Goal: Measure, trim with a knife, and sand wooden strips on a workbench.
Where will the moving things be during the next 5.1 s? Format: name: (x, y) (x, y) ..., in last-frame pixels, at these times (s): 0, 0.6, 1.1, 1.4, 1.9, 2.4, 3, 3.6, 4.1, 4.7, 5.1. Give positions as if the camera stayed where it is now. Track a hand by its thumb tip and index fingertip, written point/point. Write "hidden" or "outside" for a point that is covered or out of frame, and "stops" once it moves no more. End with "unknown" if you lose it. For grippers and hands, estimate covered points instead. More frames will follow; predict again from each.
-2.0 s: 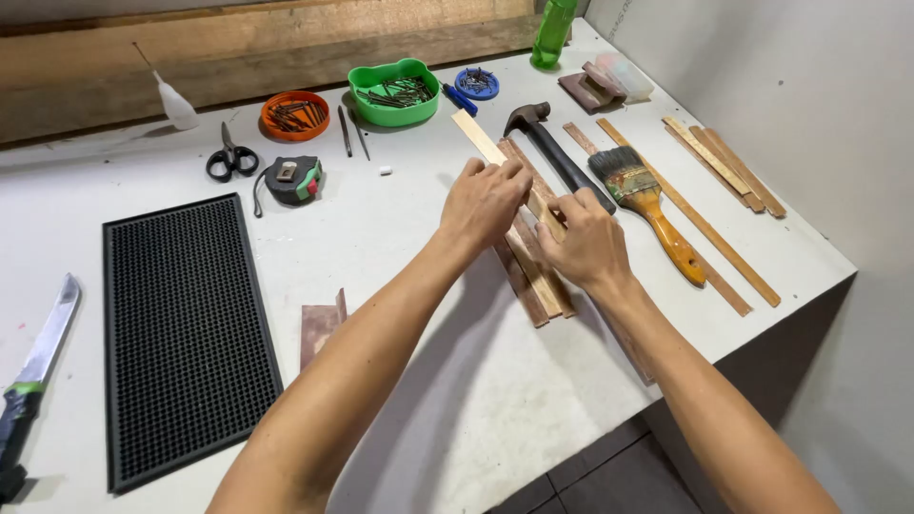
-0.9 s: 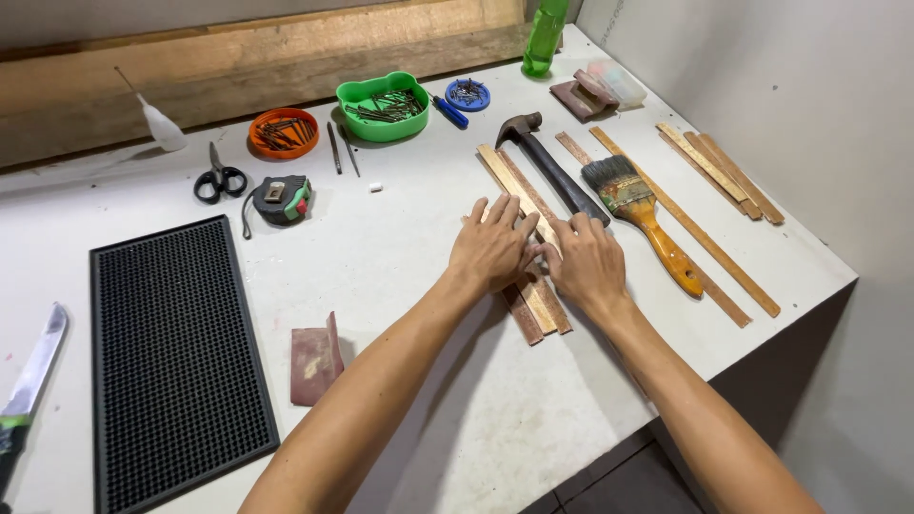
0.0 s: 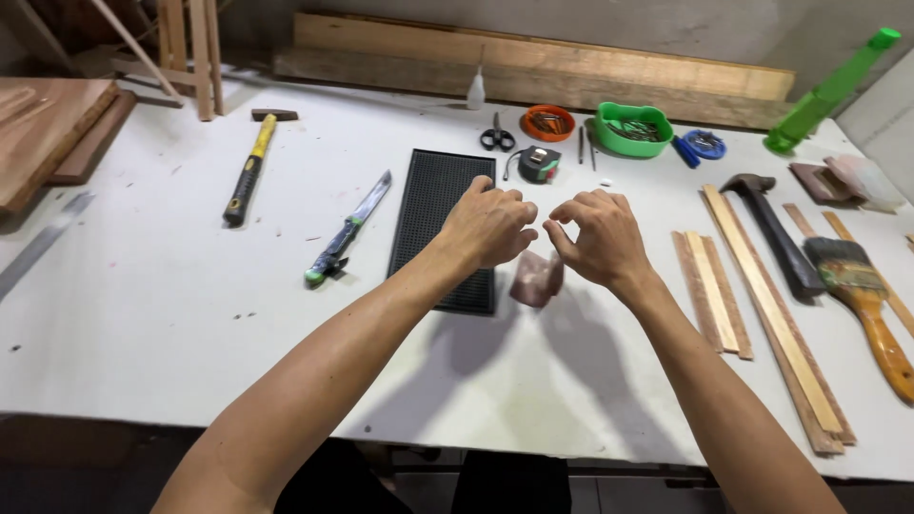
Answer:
short wooden strip with pale and brown faces: (14, 110) (14, 110) (14, 110) (14, 110) (14, 110) (14, 110) outside outside outside (31, 178) (165, 178)
left hand: (534, 238)/(521, 227) (271, 256)/(262, 243) (159, 289)/(147, 274) (97, 306)/(77, 291) outside outside outside outside outside outside (91, 200)/(56, 210)
right hand: (548, 228)/(556, 227) (324, 244)/(320, 222) (227, 266)/(221, 245) (160, 261)/(145, 237) (1, 201)/outside outside outside outside outside (28, 155)/(12, 141) (169, 166)/(161, 152)

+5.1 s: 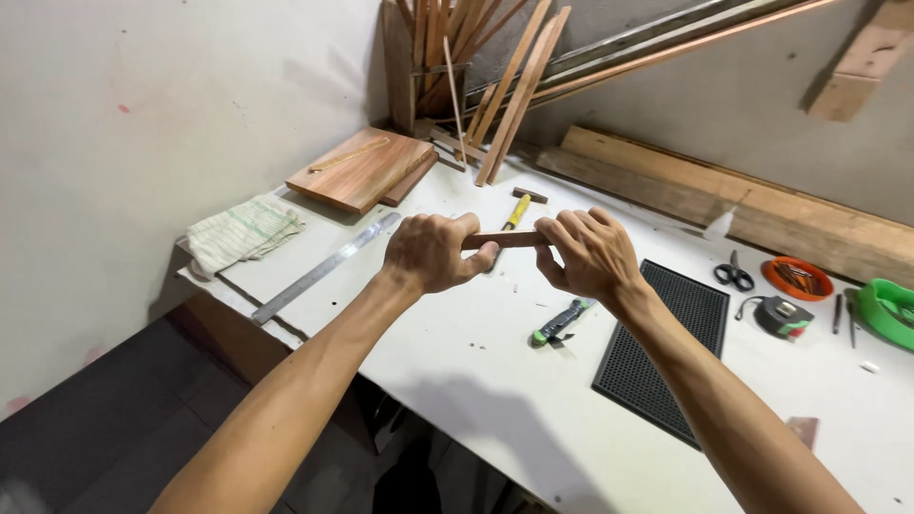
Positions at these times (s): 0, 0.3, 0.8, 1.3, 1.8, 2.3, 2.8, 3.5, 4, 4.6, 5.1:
short wooden strip with pale and brown faces: (507, 240) (626, 278) (704, 332) (678, 348) (680, 359) (686, 359) (665, 352) (666, 355) (671, 350) (677, 352) (670, 349)
knife with green and black handle: (576, 310) (576, 310) (576, 310) (576, 310) (576, 310) (576, 310) (576, 310) (578, 311) (583, 312) (579, 346) (583, 342)
left hand: (490, 247)/(463, 246) (607, 281)/(579, 279) (670, 330)/(661, 327) (655, 336)/(650, 336) (643, 346)/(639, 352) (650, 345)/(654, 347) (630, 338)/(650, 334) (588, 325)/(581, 301) (584, 318)/(582, 302) (579, 349)/(588, 327) (579, 352)/(593, 330)
right hand: (542, 239)/(545, 228) (667, 285)/(674, 274) (737, 347)/(739, 329) (704, 366)/(708, 355) (707, 385)/(706, 385) (651, 381)/(712, 388) (686, 374)/(699, 366) (608, 333)/(621, 322) (614, 334)/(621, 327) (616, 335)/(624, 332) (617, 336)/(627, 337)

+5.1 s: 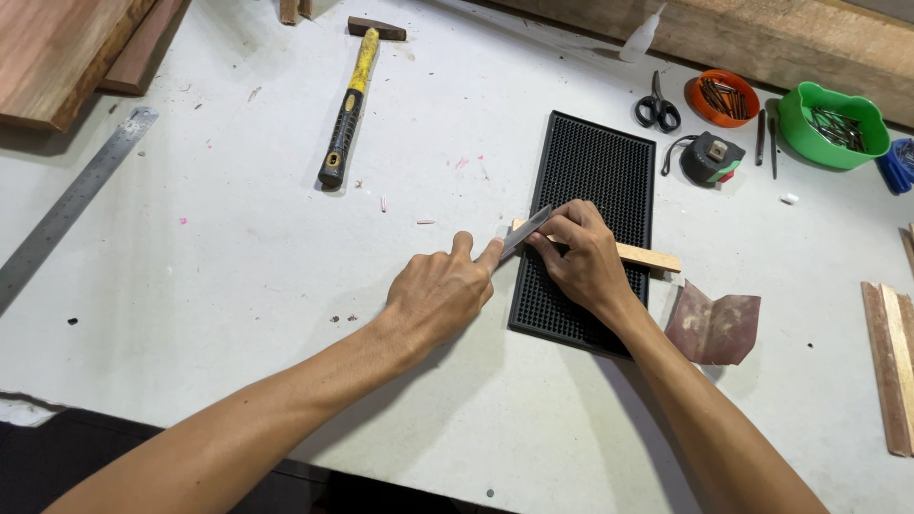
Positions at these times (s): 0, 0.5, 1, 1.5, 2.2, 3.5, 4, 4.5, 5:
knife with green and black handle: (488, 260) (494, 247) (492, 235) (491, 250) (485, 254) (500, 238) (499, 247) stops
left hand: (485, 279)/(499, 241) (490, 259)/(505, 224) (493, 249)/(506, 212) (489, 269)/(503, 230) (495, 248)/(495, 228) (506, 236)/(497, 191) (506, 240)/(497, 202) (509, 244)/(499, 198) (506, 248)/(497, 202)
right hand: (529, 239)/(542, 237) (531, 239)/(541, 234) (530, 238)/(540, 233) (528, 242)/(539, 238) (531, 232)/(535, 222) (524, 197)/(531, 193) stops

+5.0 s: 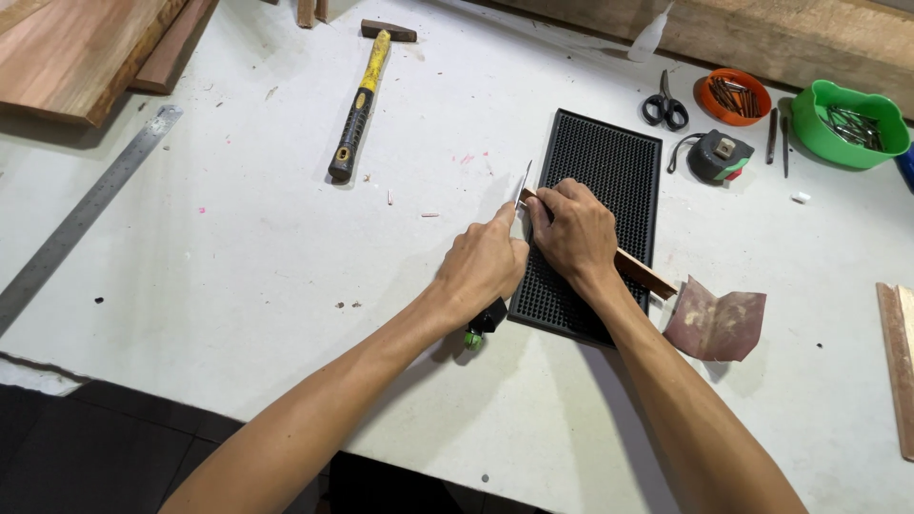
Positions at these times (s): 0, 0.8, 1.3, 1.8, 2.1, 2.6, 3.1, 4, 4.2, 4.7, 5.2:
short wooden strip with pale and brown faces: (600, 246) (599, 247) (606, 241) (603, 240) (604, 240) (599, 240) (595, 240) (598, 237) (600, 238) (607, 240) (619, 240)
knife with green and black handle: (503, 250) (496, 240) (468, 252) (493, 278) (474, 253) (476, 246) (475, 251) (480, 249) (479, 237) (453, 235) (453, 238)
left hand: (508, 252)/(500, 207) (504, 235)/(504, 210) (479, 260)/(477, 258) (490, 291)/(511, 254) (490, 267)/(507, 237) (488, 254)/(507, 229) (486, 267)/(506, 238) (491, 265)/(508, 234) (491, 253)/(496, 220) (469, 249)/(465, 227) (568, 247)/(557, 232)
right hand: (530, 201)/(539, 198) (535, 200)/(542, 197) (539, 250)/(539, 235) (567, 247)/(576, 244) (541, 263)/(562, 241) (542, 255)/(572, 241) (545, 253)/(580, 232) (542, 254)/(586, 222) (548, 251)/(587, 225) (553, 251)/(583, 250) (582, 247)/(589, 242)

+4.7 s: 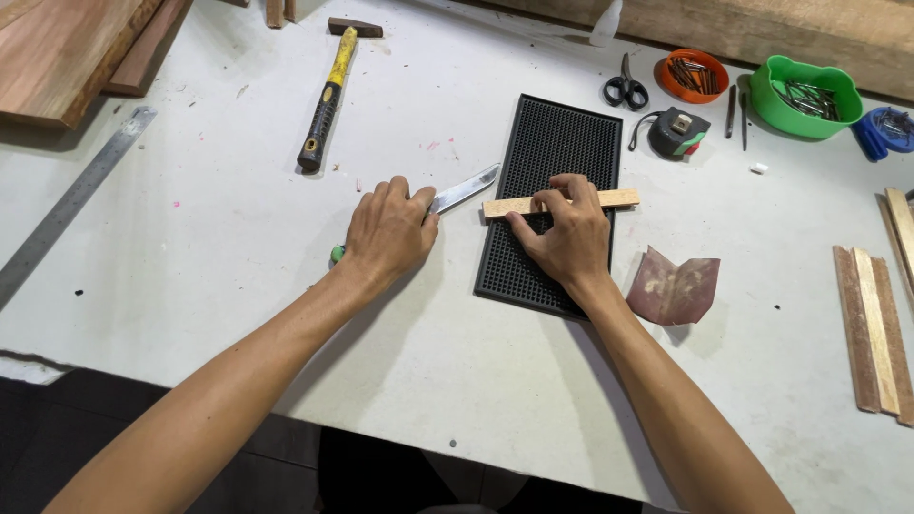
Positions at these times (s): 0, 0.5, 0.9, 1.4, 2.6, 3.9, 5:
short wooden strip with pale and brown faces: (561, 203) (573, 202) (581, 182) (511, 186) (576, 204) (571, 196) (570, 207)
knife with green and black handle: (420, 211) (420, 214) (420, 214) (420, 214) (420, 214) (472, 223) (453, 237)
left hand: (432, 220)/(427, 200) (525, 212)/(516, 199) (531, 210)/(515, 200) (459, 187)/(446, 218) (484, 222)/(480, 223) (468, 222)/(468, 189) (431, 242)/(457, 202)
right hand: (513, 217)/(540, 214) (539, 211)/(546, 207) (540, 219)/(546, 201) (503, 201)/(488, 174) (569, 216)/(558, 200) (502, 195)/(508, 188) (505, 209)/(512, 196)

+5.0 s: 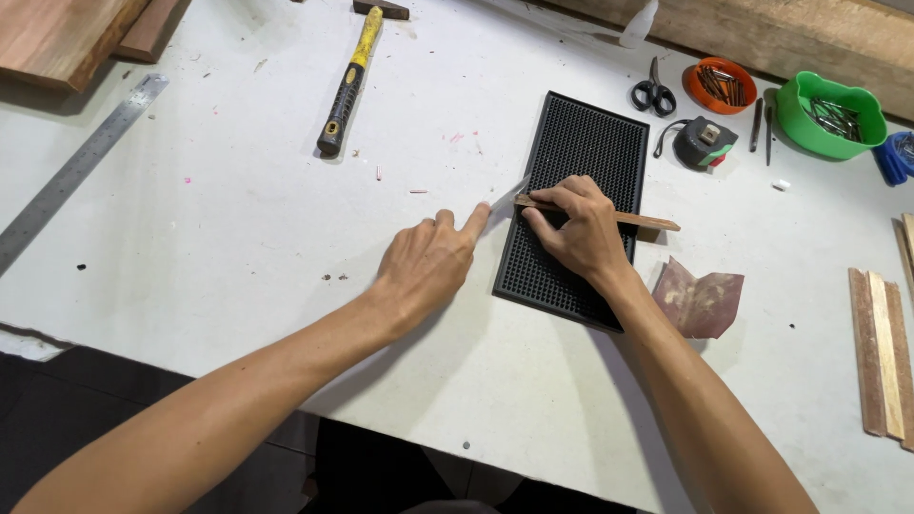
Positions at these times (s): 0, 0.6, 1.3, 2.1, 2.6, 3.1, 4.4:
knife with green and black handle: (471, 236) (432, 237) (482, 218) (486, 213) (485, 218) (486, 221) (507, 217)
left hand: (452, 240)/(481, 201) (442, 240)/(479, 211) (471, 211)/(489, 189) (486, 220)/(506, 175) (478, 216)/(490, 180) (483, 220)/(482, 203) (510, 223)/(500, 156)
right hand: (529, 211)/(537, 197) (530, 213)/(539, 204) (532, 206)/(535, 193) (528, 197)/(541, 190) (530, 197)/(542, 194) (528, 194)/(532, 185) (526, 187)/(531, 180)

